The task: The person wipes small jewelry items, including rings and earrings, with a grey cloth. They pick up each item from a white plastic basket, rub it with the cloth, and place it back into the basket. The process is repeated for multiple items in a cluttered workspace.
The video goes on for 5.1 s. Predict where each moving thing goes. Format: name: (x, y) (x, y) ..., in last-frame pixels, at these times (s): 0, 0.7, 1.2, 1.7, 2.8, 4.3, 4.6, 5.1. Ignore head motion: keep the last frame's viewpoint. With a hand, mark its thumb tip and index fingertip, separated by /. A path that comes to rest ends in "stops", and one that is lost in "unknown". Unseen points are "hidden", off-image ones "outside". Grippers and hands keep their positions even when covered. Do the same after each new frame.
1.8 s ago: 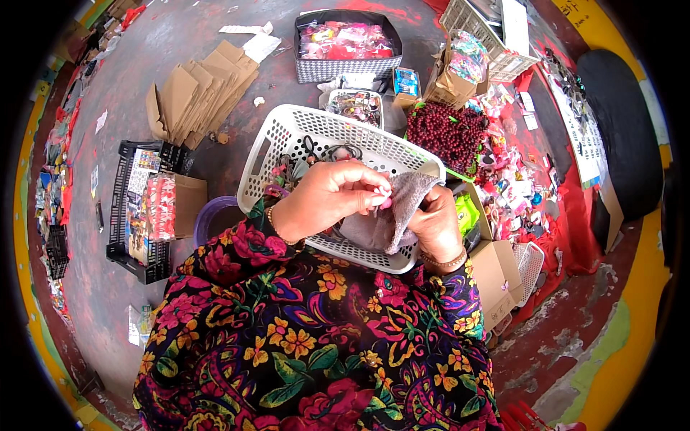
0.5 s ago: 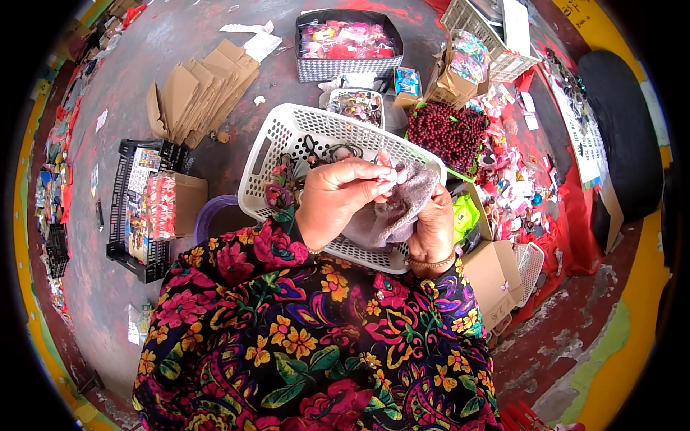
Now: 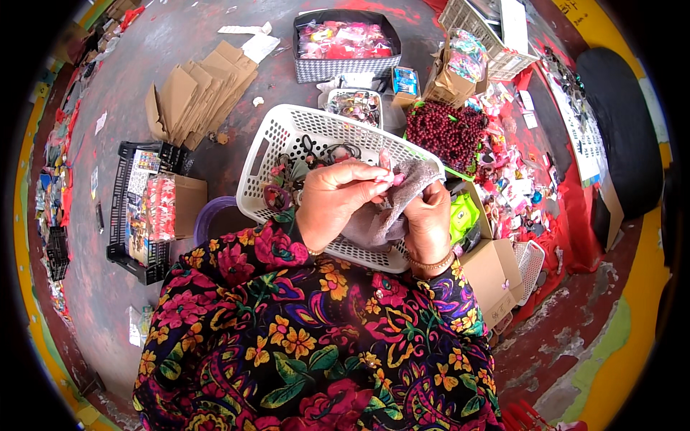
pink hair tie with charms: (389, 173) (378, 172) (383, 182) (369, 172) (378, 201) (378, 190) (381, 199) (365, 194)
left hand: (377, 185)/(388, 175) (362, 171)/(371, 167) (386, 191)/(389, 183) (352, 168)/(358, 166) (380, 212)/(387, 185) (376, 202)/(377, 194) (379, 212)/(381, 201) (372, 196)/(381, 163)
right hand: (397, 186)/(396, 174) (414, 189)/(400, 178) (405, 189)/(397, 176) (441, 181)/(426, 167) (405, 194)/(396, 184) (400, 199)/(394, 179) (400, 195)/(392, 183) (389, 203)/(389, 178)

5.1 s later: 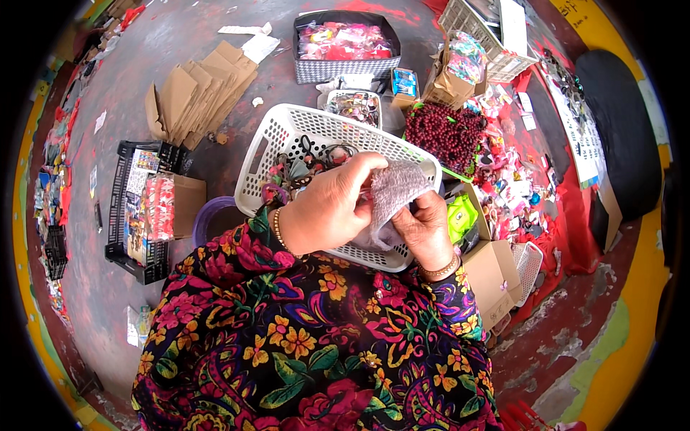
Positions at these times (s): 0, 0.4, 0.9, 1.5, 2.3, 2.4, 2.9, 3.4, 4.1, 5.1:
grey cloth: (392, 196) (405, 204) (404, 201) (403, 203) (410, 200) (408, 196) (403, 200) (363, 222) (363, 218) (369, 227)
pink hair tie with charms: (365, 194) (381, 196) (382, 187) (384, 208) (374, 194) (371, 196) (384, 208) (335, 89) hidden hidden
left hand: (372, 196)/(381, 163) (387, 207)/(390, 183) (382, 199)/(384, 185) (382, 215)/(385, 204) (372, 193)/(379, 183) (370, 194)/(375, 186) (382, 217)/(385, 205) (338, 96)/(346, 84) (354, 68)/(351, 63) (348, 159)/(346, 157)
right hand: (389, 203)/(389, 178) (410, 189)/(409, 175) (406, 195)/(405, 176) (386, 213)/(391, 183) (424, 188)/(416, 172) (409, 197)/(404, 178) (403, 190)/(399, 180) (374, 225)/(377, 220) (375, 228)/(375, 221) (377, 242)/(365, 233)

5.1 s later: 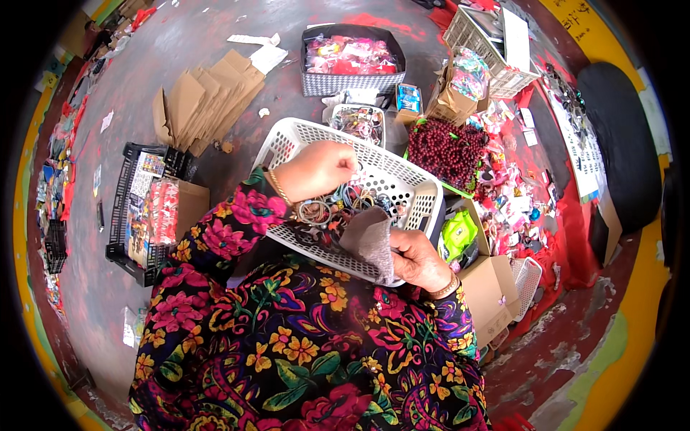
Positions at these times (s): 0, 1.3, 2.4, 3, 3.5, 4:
grey cloth: (370, 241) (400, 216) (400, 222) stops
pale pink hair tie with beads: hidden (385, 210) (387, 210) (388, 229) (383, 223) (388, 223)
left hand: (352, 174)/(350, 172) (383, 213)/(384, 210) (382, 214)/(386, 211) (385, 224)/(391, 223) (379, 213)/(386, 214) (383, 219)/(387, 221)
right hand: (378, 256)/(366, 247) (405, 215)/(399, 191) (408, 210)/(397, 194) (414, 205)/(401, 200) (410, 216)/(402, 197) (424, 208)/(403, 193)

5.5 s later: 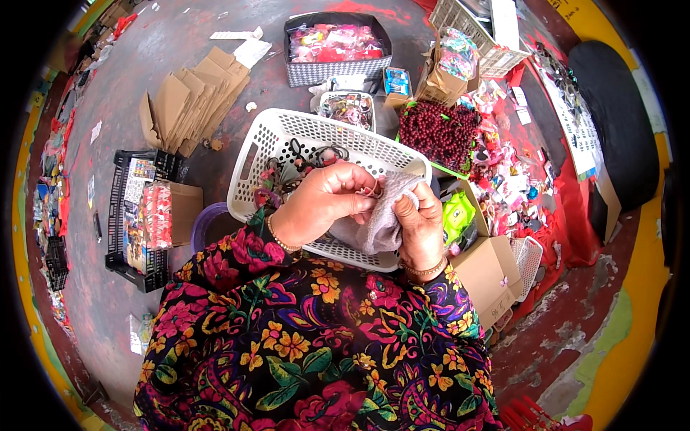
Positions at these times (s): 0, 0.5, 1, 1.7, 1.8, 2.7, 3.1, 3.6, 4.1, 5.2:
grey cloth: (384, 215) (385, 208) (390, 209) (387, 214) (385, 213) (387, 217) (386, 216) (385, 212) (393, 211) (416, 214)
pale pink hair tie with beads: (371, 192) (370, 192) (372, 213) (302, 165) (295, 166) (345, 172) (362, 193) (355, 193) (371, 198) (362, 184)
left hand: (368, 202)/(377, 193) (366, 197)/(377, 193) (375, 215)/(383, 214) (302, 163)/(303, 172) (297, 156)/(297, 174) (346, 165)/(359, 165) (372, 208)/(376, 202) (370, 207)/(368, 203) (374, 210)/(374, 211) (359, 183)/(379, 177)
right hand: (397, 195)/(389, 182) (400, 195)/(390, 175) (397, 193)/(387, 183) (421, 187)/(394, 175) (416, 186)/(385, 174) (406, 189)/(396, 177) (409, 183)/(397, 177) (387, 210)/(388, 184) (417, 187)/(396, 179) (462, 200)/(413, 168)

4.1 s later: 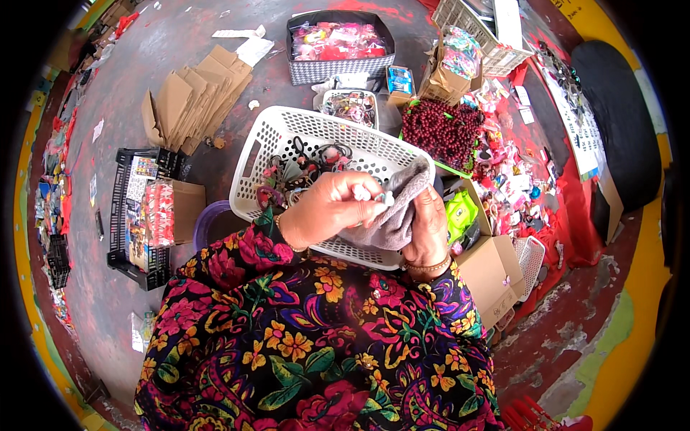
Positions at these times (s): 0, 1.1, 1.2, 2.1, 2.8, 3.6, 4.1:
grey cloth: (397, 209) (420, 212) (421, 213) (387, 208) (361, 209) stops
pale pink hair tie with beads: (374, 196) (366, 181) (365, 184) (371, 225) (346, 54) hidden hidden
left hand: (377, 208)/(377, 209) (362, 181)/(383, 175) (360, 181)/(379, 178) (357, 232)/(358, 229) (341, 59)/(348, 57) (337, 78)/(344, 78) (340, 70)/(344, 72)
right hand: (421, 185)/(399, 177) (466, 198)/(417, 166) (467, 205)/(417, 165) (389, 201)/(382, 204) (371, 205)/(379, 221) (370, 213)/(366, 211) (366, 208)/(370, 214)

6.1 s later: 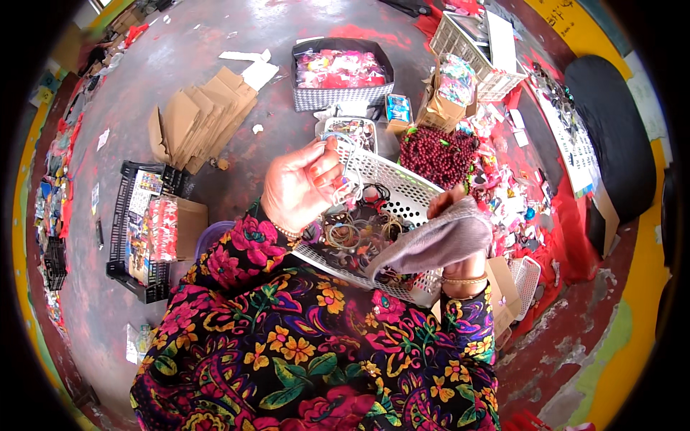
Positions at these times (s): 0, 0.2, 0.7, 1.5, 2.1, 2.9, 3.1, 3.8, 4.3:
grey cloth: (440, 239) (447, 230) (416, 219) (409, 241) (423, 237) (419, 217) (412, 222) (432, 236) (434, 236)
blue and white hair ties with red charm: (345, 172) (343, 161) (344, 167) (363, 189) (377, 193) (360, 179) (368, 179) (382, 219) (395, 234)
left hand: (318, 145)/(332, 148) (313, 141)/(327, 140) (322, 149)/(338, 145) (338, 170)/(354, 164) (367, 179)/(382, 186) (353, 177)/(357, 174) (371, 191)/(371, 183) (381, 196)/(381, 198) (386, 223)/(386, 222)
right hand: (457, 198)/(437, 206) (457, 203)/(438, 205) (451, 188)/(419, 180) (379, 225)/(369, 213) (389, 222)/(380, 213) (429, 198)/(408, 186) (387, 204)/(379, 193) (402, 215)/(396, 199) (410, 218)/(406, 201)

